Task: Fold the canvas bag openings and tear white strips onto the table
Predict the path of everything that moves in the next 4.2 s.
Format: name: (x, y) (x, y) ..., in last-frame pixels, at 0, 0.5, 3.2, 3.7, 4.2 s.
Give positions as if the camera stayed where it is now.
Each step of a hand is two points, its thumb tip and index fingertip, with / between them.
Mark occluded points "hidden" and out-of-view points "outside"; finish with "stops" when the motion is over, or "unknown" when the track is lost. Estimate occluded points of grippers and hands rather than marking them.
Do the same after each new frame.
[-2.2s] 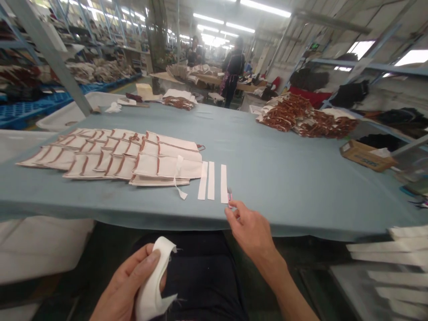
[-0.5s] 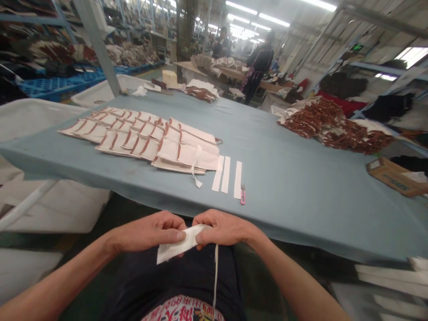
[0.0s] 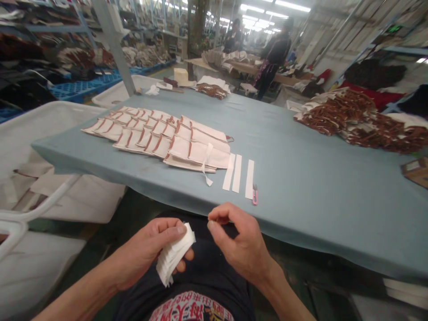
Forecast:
bundle of white fabric strips: (174, 253) (194, 256) hidden hidden (222, 256)
white fabric strip: hidden hidden (279, 153) (272, 169) (278, 175)
left hand: (193, 227)/(185, 243) (199, 239)/(205, 244) unknown
right hand: (212, 220)/(209, 220) (203, 253)/(199, 243) (287, 151)/(286, 155) (269, 188)/(268, 189) (281, 203)/(275, 196)

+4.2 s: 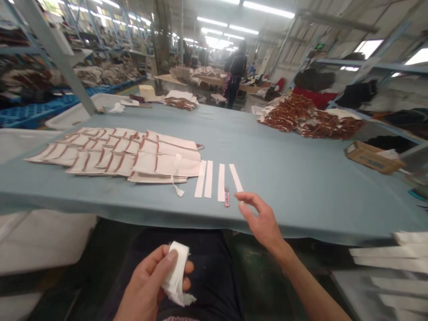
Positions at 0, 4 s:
bundle of white fabric strips: (176, 272) (207, 245)
left hand: (182, 249)/(179, 260) (214, 229)/(206, 233)
right hand: (240, 204)/(236, 197) (253, 194)/(250, 190)

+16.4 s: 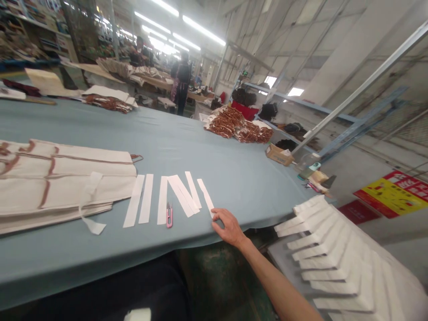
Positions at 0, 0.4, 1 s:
right hand: (211, 222)/(212, 221) (221, 217)/(218, 215) outside

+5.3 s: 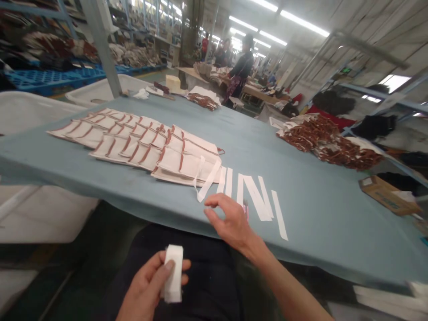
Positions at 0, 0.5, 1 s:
bundle of white fabric strips: (173, 273) (188, 281) (195, 291)
left hand: (179, 256)/(176, 257) (197, 265)/(192, 259) (204, 274)/(200, 271)
right hand: (207, 209)/(204, 210) (190, 291)/(184, 280) (203, 295)/(191, 289)

